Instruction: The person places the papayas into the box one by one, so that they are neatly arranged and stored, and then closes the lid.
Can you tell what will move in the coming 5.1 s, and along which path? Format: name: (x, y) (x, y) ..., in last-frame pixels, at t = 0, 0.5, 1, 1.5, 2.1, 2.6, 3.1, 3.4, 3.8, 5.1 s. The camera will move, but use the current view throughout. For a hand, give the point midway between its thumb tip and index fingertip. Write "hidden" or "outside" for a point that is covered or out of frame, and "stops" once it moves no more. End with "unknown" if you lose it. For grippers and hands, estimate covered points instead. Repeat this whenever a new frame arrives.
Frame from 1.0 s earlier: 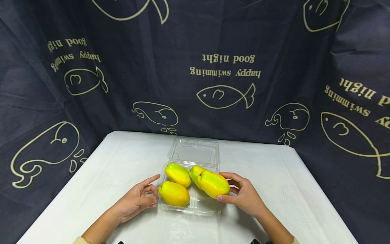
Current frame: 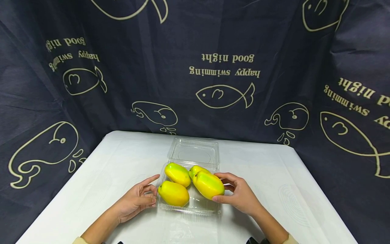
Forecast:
yellow-green papaya: (209, 186) (206, 187) (204, 189) (202, 190) (201, 192) (201, 192) (200, 195) (200, 195) (201, 197) (204, 196)
right hand: (213, 187) (211, 189) (208, 190) (205, 193) (204, 194) (204, 195) (203, 197) (203, 197) (203, 199) (212, 186)

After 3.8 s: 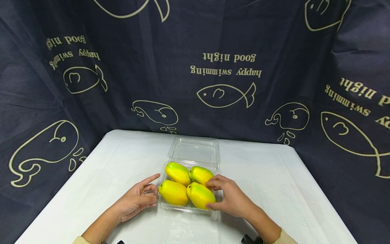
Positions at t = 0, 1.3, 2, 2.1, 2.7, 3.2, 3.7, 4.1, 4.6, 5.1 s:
left hand: (157, 188) (158, 186) (159, 189) (160, 189) (160, 174) (163, 162) (167, 160) stops
right hand: (204, 198) (213, 185) (220, 171) (221, 170) (224, 163) (225, 161) (224, 162) (221, 165) stops

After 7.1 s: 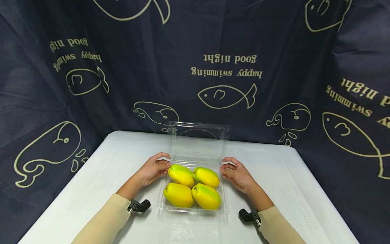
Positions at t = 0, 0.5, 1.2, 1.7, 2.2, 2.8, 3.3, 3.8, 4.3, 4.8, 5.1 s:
clear plastic box with hinged lid: (196, 176) (195, 183) (195, 180) (194, 186) stops
left hand: (171, 163) (171, 164) (170, 164) (169, 166) (167, 167) (169, 167) (167, 169) (164, 182) (163, 186) (163, 186) (162, 190)
right hand: (221, 167) (222, 169) (224, 168) (223, 172) (225, 171) (224, 171) (224, 171) (224, 171) (225, 174) (226, 184) (227, 189)

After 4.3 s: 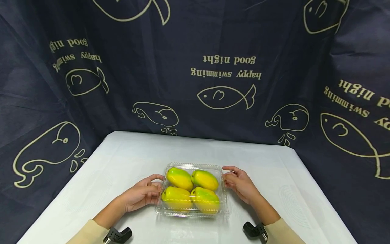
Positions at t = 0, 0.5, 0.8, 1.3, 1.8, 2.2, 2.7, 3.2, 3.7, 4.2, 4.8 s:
clear plastic box with hinged lid: (193, 190) (193, 190) (193, 189) (193, 190) (193, 190) (194, 189) (196, 185) stops
left hand: (162, 186) (162, 186) (161, 190) (160, 197) (160, 202) (162, 200) stops
right hand: (224, 174) (225, 185) (226, 189) (226, 198) (226, 206) (225, 206) (226, 203) stops

